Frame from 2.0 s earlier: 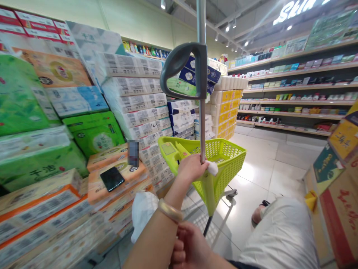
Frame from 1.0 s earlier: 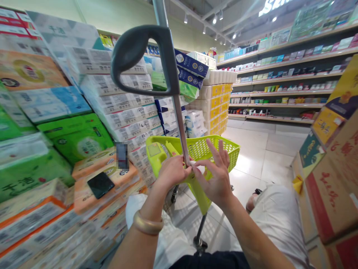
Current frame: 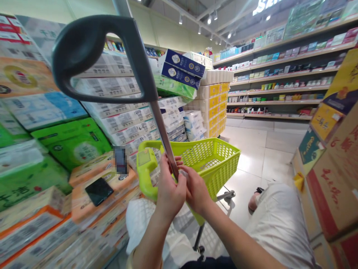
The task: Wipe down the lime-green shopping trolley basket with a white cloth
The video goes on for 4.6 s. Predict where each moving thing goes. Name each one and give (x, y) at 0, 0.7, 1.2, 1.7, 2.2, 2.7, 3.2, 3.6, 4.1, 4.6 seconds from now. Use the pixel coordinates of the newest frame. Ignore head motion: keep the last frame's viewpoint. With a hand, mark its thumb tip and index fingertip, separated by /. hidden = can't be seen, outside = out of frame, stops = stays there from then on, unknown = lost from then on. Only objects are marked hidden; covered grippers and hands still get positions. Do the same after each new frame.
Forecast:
small white cloth: (184, 175) (189, 174) (186, 175) (184, 177) (186, 177) (183, 176) (192, 173) (191, 173) (191, 175) (193, 175)
left hand: (179, 174)/(171, 153) (182, 179)/(178, 163) (182, 180)/(178, 163) (180, 180)/(177, 164) (178, 179)/(176, 163) (174, 171)/(171, 161) (186, 187)/(187, 168) (188, 186)/(188, 174) (188, 190)/(188, 177) (187, 191)/(188, 177)
right hand: (185, 181)/(180, 168) (189, 178)/(184, 167) (189, 179)/(183, 168) (187, 182)/(180, 170) (186, 182)/(181, 170) (187, 180)/(181, 170) (194, 177)/(190, 168) (193, 177)/(189, 169) stops

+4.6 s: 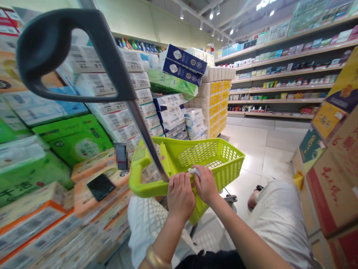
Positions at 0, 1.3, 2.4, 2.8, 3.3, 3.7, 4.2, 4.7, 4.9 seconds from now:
lime-green shopping trolley: (194, 161) (194, 162) (193, 163) (195, 163) (197, 163) (199, 164) (201, 164) stops
small white cloth: (194, 172) (193, 173) (203, 171) (197, 174) (196, 173) (197, 174) (195, 174) (217, 175) (197, 175)
right hand: (196, 174)/(192, 168) (196, 175)/(191, 169) (204, 173)/(200, 168) (200, 175)/(195, 171) (200, 176)/(195, 171) (201, 178)/(196, 171) (196, 187)/(188, 183) (216, 184)/(210, 178) (198, 187)/(191, 180)

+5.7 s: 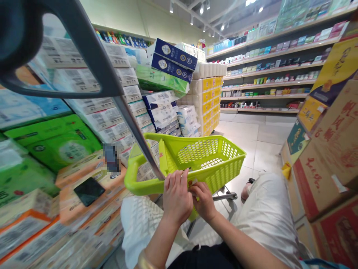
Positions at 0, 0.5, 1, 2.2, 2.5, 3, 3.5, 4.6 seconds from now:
right hand: (191, 191)/(187, 190) (190, 191)/(185, 190) (190, 193)/(186, 193) (199, 173)/(193, 165) (205, 174)/(198, 168) (201, 179)/(195, 171) (199, 177)/(194, 171) (193, 172)/(189, 170)

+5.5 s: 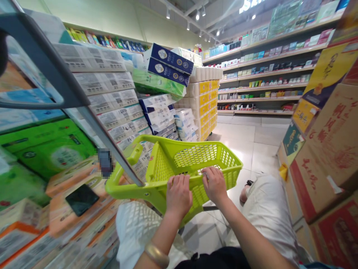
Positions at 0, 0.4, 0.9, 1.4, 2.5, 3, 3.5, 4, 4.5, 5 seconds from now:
small white cloth: (204, 175) (196, 179) (196, 180) (195, 182) (202, 178) (203, 178) (201, 177) stops
left hand: (187, 189)/(190, 177) (185, 192)/(189, 180) (185, 193)/(188, 182) stops
right hand: (205, 175)/(201, 173) (197, 178)/(194, 176) (196, 180)/(193, 178) (197, 181)/(193, 179) (203, 179)/(198, 176) (205, 179)/(199, 174) (203, 179)/(198, 173) (201, 179)/(196, 172) (202, 178)/(198, 170) (200, 177)/(196, 169)

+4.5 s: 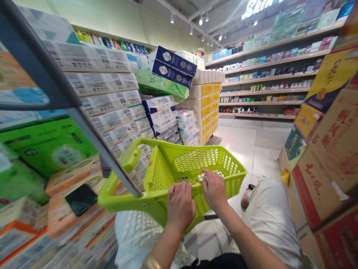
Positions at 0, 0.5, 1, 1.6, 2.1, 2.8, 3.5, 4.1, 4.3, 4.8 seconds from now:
small white cloth: (204, 178) (203, 177) (201, 178) (196, 182) (196, 179) (197, 181) (199, 183) (207, 180) stops
right hand: (204, 180)/(200, 172) (203, 180)/(199, 171) (202, 180)/(198, 172) (198, 181)/(193, 173) (198, 179)/(193, 175) (201, 179)/(199, 182) (202, 181)/(198, 183) (207, 180)/(203, 180) (199, 183)/(195, 185) (202, 182)/(198, 183)

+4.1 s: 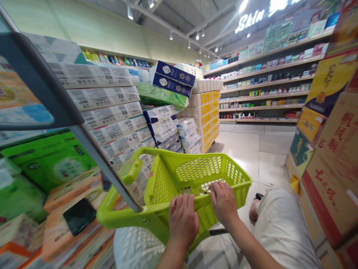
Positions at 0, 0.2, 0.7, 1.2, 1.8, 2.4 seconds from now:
lime-green shopping trolley: (183, 184) (183, 184) (183, 183) (183, 183) (184, 182) (190, 179)
right hand: (211, 191)/(207, 192) (202, 195)/(198, 197) (206, 193)/(201, 195) (209, 191)/(205, 193) (210, 188)/(206, 191) (207, 188)/(204, 190)

